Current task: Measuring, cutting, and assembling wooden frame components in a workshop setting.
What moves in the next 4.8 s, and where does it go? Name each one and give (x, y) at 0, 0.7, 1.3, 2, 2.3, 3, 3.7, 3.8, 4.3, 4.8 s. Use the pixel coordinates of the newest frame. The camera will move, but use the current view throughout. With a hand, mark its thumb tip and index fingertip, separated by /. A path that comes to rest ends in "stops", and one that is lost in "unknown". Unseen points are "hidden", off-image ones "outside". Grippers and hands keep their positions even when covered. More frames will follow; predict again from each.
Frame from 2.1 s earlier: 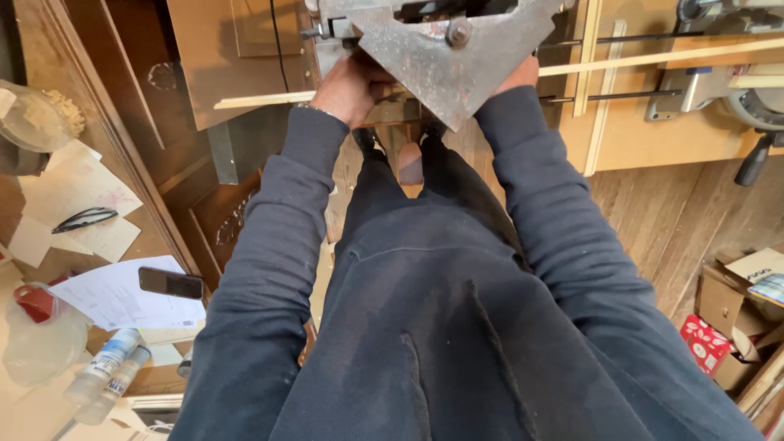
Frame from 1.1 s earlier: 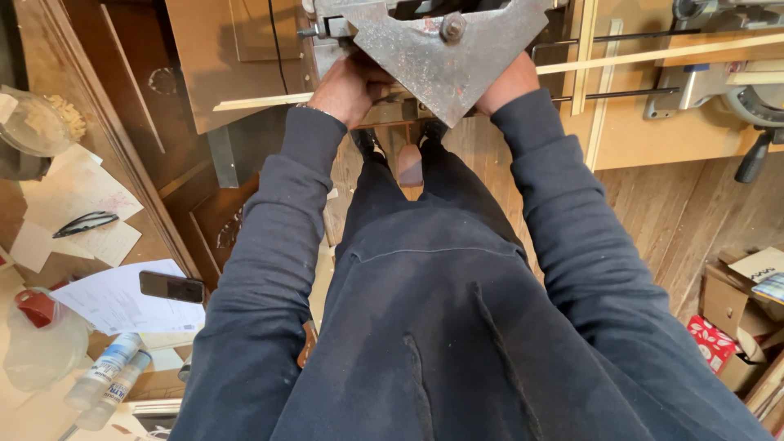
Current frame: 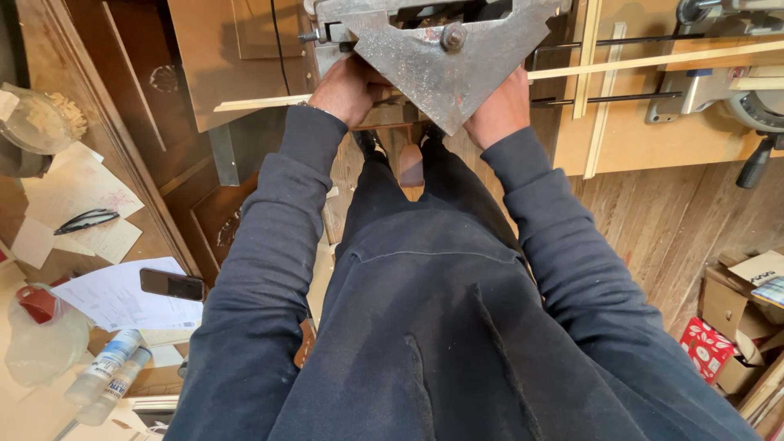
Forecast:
long wooden molding strip: (600, 66) (592, 66) (587, 64) (580, 64) (582, 64) (581, 64) (575, 64) stops
right hand: (449, 93)/(451, 70) (452, 94)/(452, 74) (453, 89)/(454, 69) (465, 81)/(470, 61) (463, 86)/(466, 66) (461, 94)/(460, 76) stops

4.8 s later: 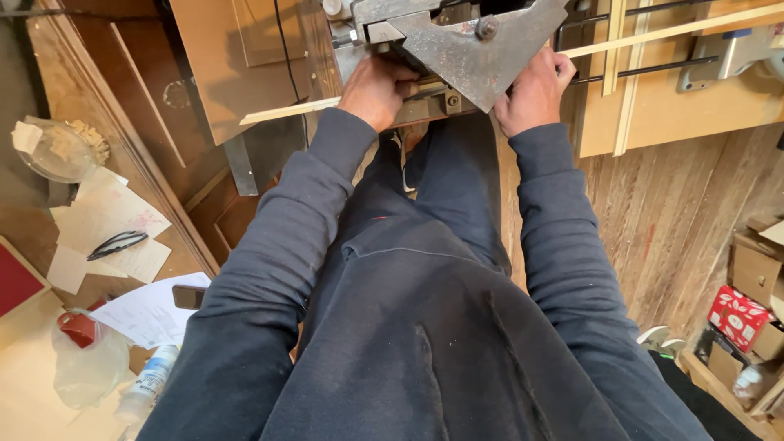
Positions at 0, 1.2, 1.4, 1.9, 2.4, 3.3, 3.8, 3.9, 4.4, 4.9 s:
long wooden molding strip: (619, 43) (629, 41) (626, 44) (607, 47) (621, 44) (616, 42) (624, 40) (625, 40) (627, 40) (648, 35)
medium wooden molding piece: (325, 104) (323, 104) (325, 105) (324, 104) (322, 104) (320, 103) (322, 104) (320, 103) (306, 108) (315, 107)

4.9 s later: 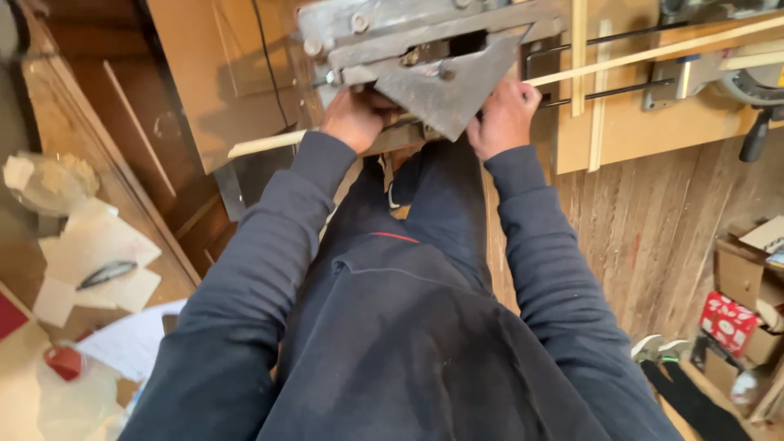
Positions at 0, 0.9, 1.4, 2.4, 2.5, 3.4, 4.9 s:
long wooden molding strip: (600, 65) (591, 62) (584, 67) (579, 69) (583, 70) (580, 70) (577, 77)
medium wooden molding piece: (298, 137) (294, 131) (290, 136) (299, 135) (299, 134) (308, 132) (243, 151)
left hand: (394, 116)/(397, 107) (381, 109)/(384, 100) (394, 114)/(394, 102) (391, 113)/(393, 104) (390, 113)/(393, 103) (390, 113)/(396, 105) (349, 127)/(353, 117)

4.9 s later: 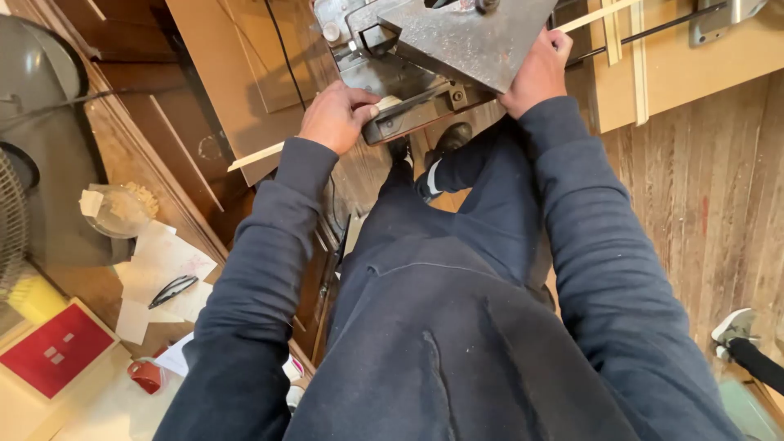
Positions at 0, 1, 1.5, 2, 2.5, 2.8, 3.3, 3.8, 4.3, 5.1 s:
long wooden molding strip: (606, 11) outside outside outside hidden hidden hidden hidden hidden outside
medium wooden molding piece: (277, 148) (323, 158) (367, 194) (460, 203) (499, 199) (501, 212) (553, 251) (610, 265) (565, 253) (674, 49)
medium wooden molding piece: hidden (309, 166) (373, 204) (472, 223) (505, 231) (512, 249) (461, 233) (500, 268) (570, 294) (599, 247)
left hand: (373, 110)/(376, 100) (278, 117)/(302, 98) (314, 167)/(332, 143) (416, 186)/(429, 156) (459, 181)/(480, 150) (464, 204)/(484, 181) (446, 221)/(448, 209) (482, 246)/(486, 232) (524, 240)/(535, 225) (513, 219)/(520, 230)
right hand: (494, 70)/(492, 50) (514, 73)/(511, 45) (547, 43)/(535, 41) (592, 24)/(589, 4) (514, 253)/(501, 219) (518, 269)/(531, 228) (564, 290)/(533, 264) (628, 284)/(569, 261) (578, 295)/(555, 281) (661, 108)/(645, 113)

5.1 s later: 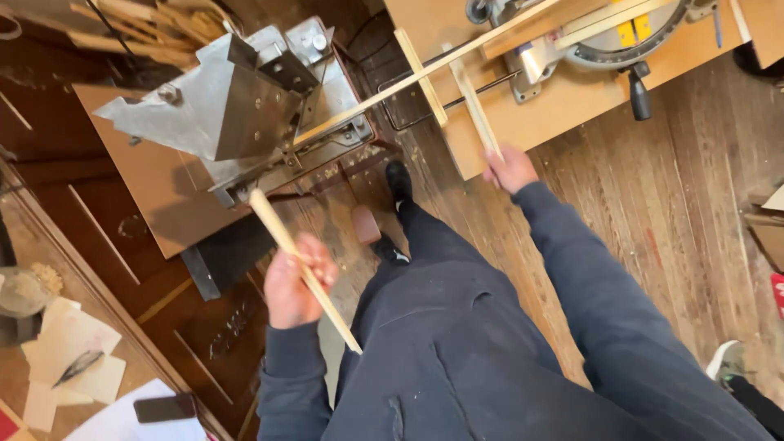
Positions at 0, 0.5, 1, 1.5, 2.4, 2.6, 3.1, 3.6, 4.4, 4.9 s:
medium wooden molding piece: (474, 104) (487, 139) (474, 110) stops
medium wooden molding piece: (304, 269) (301, 238) (298, 230) (393, 189) (465, 189) (498, 183) (458, 79) (468, 85) stops
left hand: (289, 256)/(308, 266) (296, 249)/(315, 255) (300, 240)/(315, 244) (405, 213)/(411, 216) (328, 272)/(331, 279) (338, 265)/(343, 273) (354, 262)/(356, 271) (463, 164)/(467, 176) (485, 194)/(482, 201) (535, 150)/(539, 163)
right hand: (489, 151)/(483, 156) (508, 191)/(501, 201) (521, 148)/(522, 145) (417, 262)/(415, 252) (496, 224)/(490, 227) (523, 227)/(516, 226) (489, 131)/(488, 146) outside outside outside

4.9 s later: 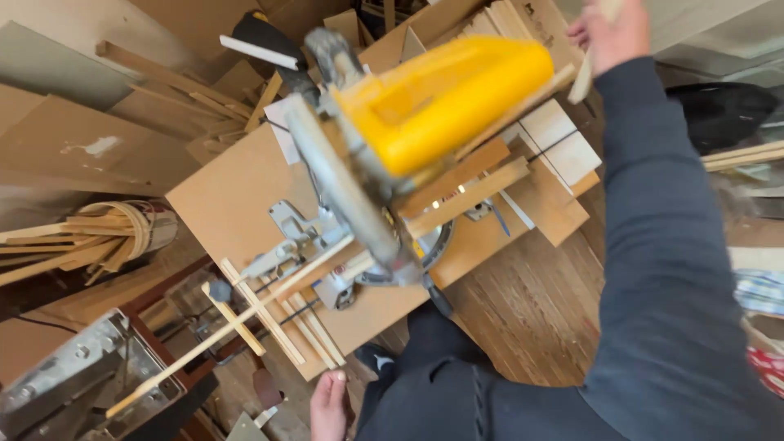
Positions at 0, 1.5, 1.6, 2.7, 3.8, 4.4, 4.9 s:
short wooden molding piece: (593, 51) (265, 438) (265, 426) outside outside outside outside
left hand: (340, 373)/(347, 383) outside outside outside outside outside outside
right hand: (581, 19)/(584, 12) outside outside/(252, 440) outside outside outside outside

